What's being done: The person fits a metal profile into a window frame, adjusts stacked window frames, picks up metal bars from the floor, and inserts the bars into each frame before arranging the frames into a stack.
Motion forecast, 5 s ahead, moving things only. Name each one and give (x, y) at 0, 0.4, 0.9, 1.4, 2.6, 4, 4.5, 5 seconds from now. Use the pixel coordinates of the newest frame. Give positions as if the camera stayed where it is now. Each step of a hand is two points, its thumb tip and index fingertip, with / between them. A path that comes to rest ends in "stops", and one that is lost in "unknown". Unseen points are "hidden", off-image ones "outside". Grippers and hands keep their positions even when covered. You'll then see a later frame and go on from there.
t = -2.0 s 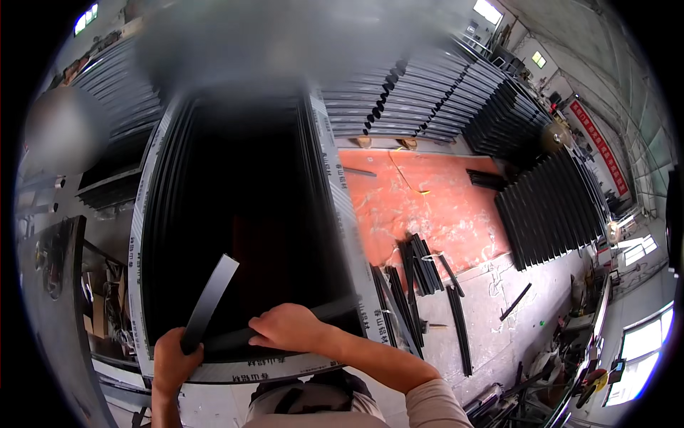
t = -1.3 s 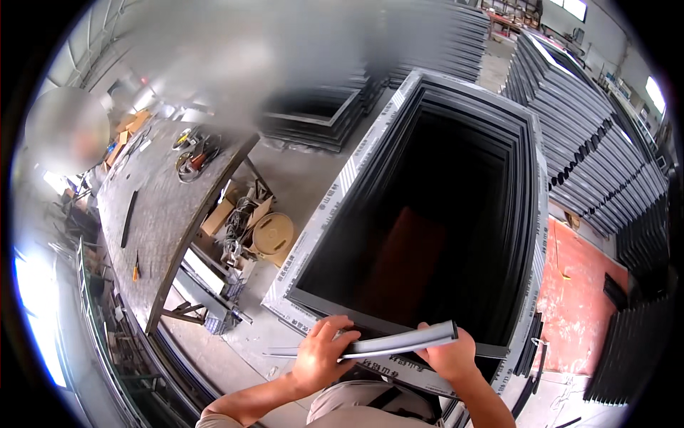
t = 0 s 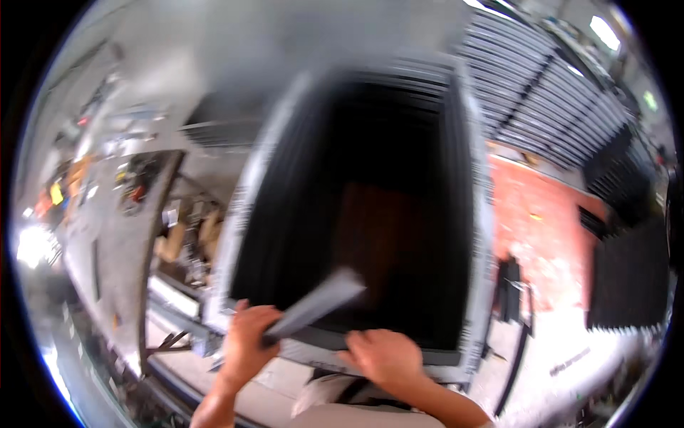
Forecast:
gray metal profile strip: (297, 316) (252, 301) (230, 290) (231, 314) (315, 349) (309, 353) (305, 346) (309, 352)
gray metal profile strip: (342, 341) (348, 349) (333, 351) (351, 338) (341, 345) (341, 340) (339, 336) (335, 334)
left hand: (277, 344)/(278, 318) (254, 333)/(253, 313) (242, 327)/(246, 314) (235, 337)/(228, 320) (295, 361)/(296, 327) (299, 362)/(305, 323) (303, 348)/(306, 315) (305, 360)/(303, 323)
right hand: (341, 355)/(362, 349) (326, 350)/(338, 336) (321, 350)/(332, 335) (356, 375)/(343, 331) (350, 355)/(360, 342) (357, 352)/(358, 339) (359, 333)/(367, 324) (358, 342)/(360, 329)

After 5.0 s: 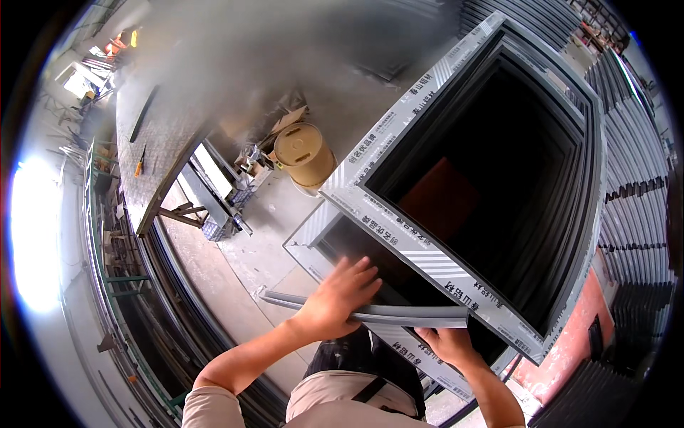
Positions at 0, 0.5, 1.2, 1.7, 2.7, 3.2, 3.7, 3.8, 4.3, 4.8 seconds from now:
gray metal profile strip: (366, 314) (385, 317) (388, 292) (364, 325) (386, 335) (405, 302) stops
gray metal profile strip: (390, 305) (387, 322) (397, 318) (386, 323) (439, 259) stops
window frame with printed film: (401, 294) (401, 294) (401, 294) (403, 313) (448, 242) stops
left hand: (352, 318)/(380, 282) (364, 327)/(386, 287) (367, 319)/(381, 290) (365, 328)/(374, 303) (391, 354)/(391, 341) (397, 309)/(388, 292) (398, 301)/(380, 285) (396, 297)/(382, 283) (391, 289)/(384, 283) (398, 288)/(381, 281)
right hand: (415, 328)/(421, 315) (414, 327)/(415, 316) (409, 345)/(424, 340) (417, 355)/(422, 328) (424, 359)/(425, 340) (431, 337)/(438, 325) (410, 333)/(422, 328) (408, 328)/(418, 323) (415, 323)/(425, 319) (410, 321)/(423, 321)

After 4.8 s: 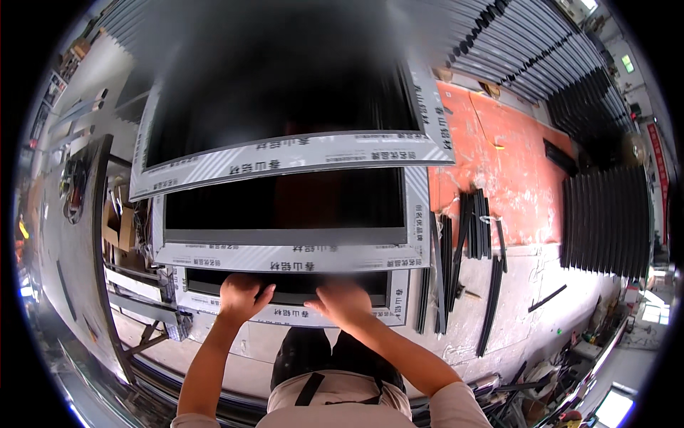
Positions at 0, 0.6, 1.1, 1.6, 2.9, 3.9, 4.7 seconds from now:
gray metal profile strip: (289, 299) (281, 300) (299, 327) (294, 299) (272, 292) (285, 282) (284, 285)
left hand: (272, 288)/(256, 292) (289, 299)/(267, 291) (265, 323)/(264, 303) (256, 304)/(261, 288) (269, 297)/(253, 284) (256, 282)/(247, 280) (255, 279)/(250, 283)
right hand: (308, 307)/(324, 296) (311, 313)/(334, 297) (353, 333)/(350, 314) (363, 310)/(349, 291) (306, 309)/(313, 292) (296, 292)/(310, 290) (304, 297)/(306, 287)

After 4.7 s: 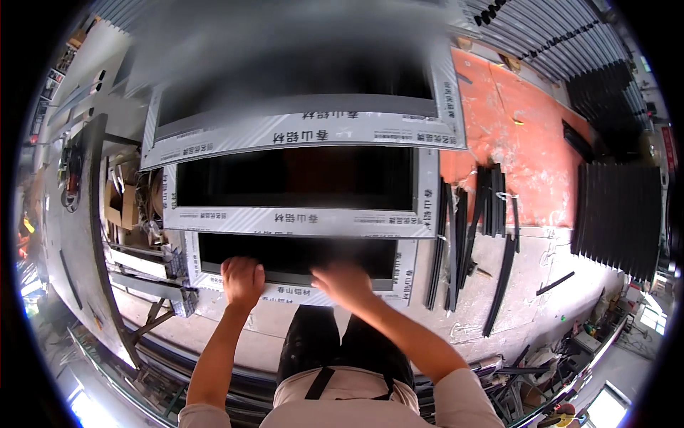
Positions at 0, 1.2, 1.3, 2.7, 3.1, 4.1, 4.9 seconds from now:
gray metal profile strip: (294, 278) (299, 275) (297, 277) (281, 261) stops
window frame with printed film: (297, 262) (297, 262) (297, 262) (293, 242) (289, 229) (301, 222) (312, 223)
window frame with printed film: hidden hidden hidden hidden (291, 287) (291, 287) (311, 274)
left hand: (261, 267)/(257, 270) (251, 269)/(247, 260) (248, 270)/(244, 260) (271, 277)/(277, 257) (265, 269)/(271, 248) (273, 252)/(282, 239) (287, 247)/(299, 233)
right hand: (315, 285)/(317, 273) (331, 287)/(331, 268) (330, 288)/(328, 269) (359, 285)/(349, 258) (354, 277)/(345, 252) (329, 277)/(323, 247) (324, 282)/(325, 255)

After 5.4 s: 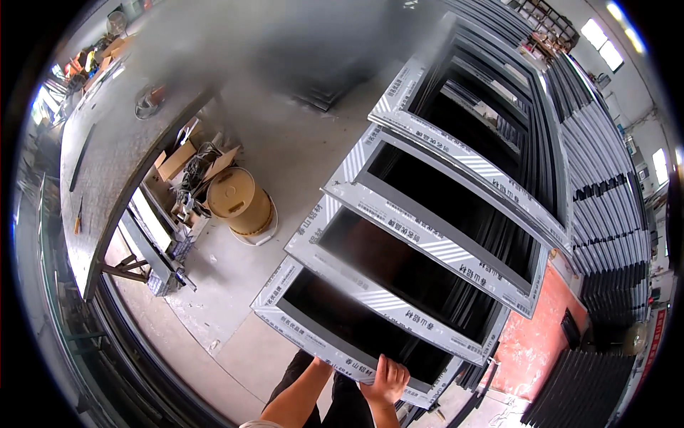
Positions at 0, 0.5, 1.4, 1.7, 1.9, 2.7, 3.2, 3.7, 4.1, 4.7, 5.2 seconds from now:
window frame with printed film: (363, 326) (360, 327) (367, 319) (371, 319) (368, 322) (372, 329) (385, 335) (393, 324) stops
window frame with printed film: (334, 360) (329, 360) (334, 370) (334, 370) (336, 368) (336, 368) (331, 355) (357, 370) stops
left hand: (322, 330)/(337, 324) (308, 334)/(328, 331) (324, 380)/(330, 364) (330, 366)/(331, 365) (327, 366)/(329, 365) (321, 373)/(324, 366) (300, 358)/(309, 347) (355, 403)/(366, 387) (415, 427)/(418, 420) (428, 414)/(425, 411) (428, 416)/(420, 416)
right hand: (364, 374)/(382, 356) (360, 372)/(377, 351) (363, 360)/(381, 341) (367, 358)/(381, 341) (365, 359)/(378, 343) (357, 363)/(375, 344) (360, 356)/(373, 341) outside outside (454, 379)/(469, 380) (455, 376)/(471, 375)

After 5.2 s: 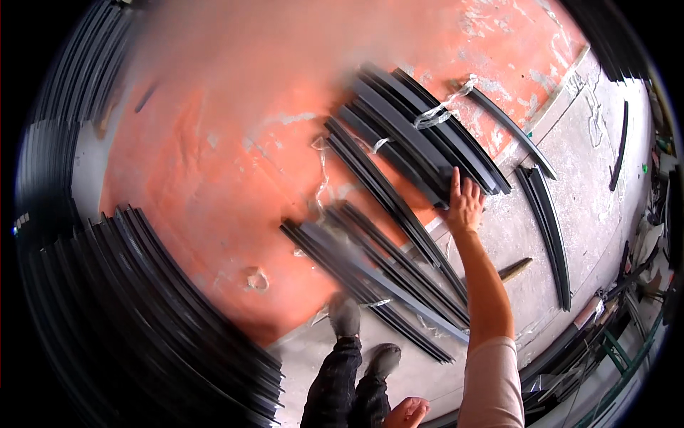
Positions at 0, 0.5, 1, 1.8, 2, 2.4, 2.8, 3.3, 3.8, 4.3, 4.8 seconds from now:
bundle of dark metal bars: (404, 148) (406, 149) (441, 224) (454, 336) (447, 389) outside hidden hidden hidden hidden hidden
left hand: (420, 406)/(416, 402) (419, 405)/(418, 402) (407, 397)/(412, 395) (457, 339)/(453, 334) (446, 387)/(443, 376) outside unknown
right hand: (438, 211)/(457, 172) (428, 217)/(455, 177) (443, 284)/(455, 252) (432, 387)/(462, 354) (434, 425)/(456, 397) outside unknown

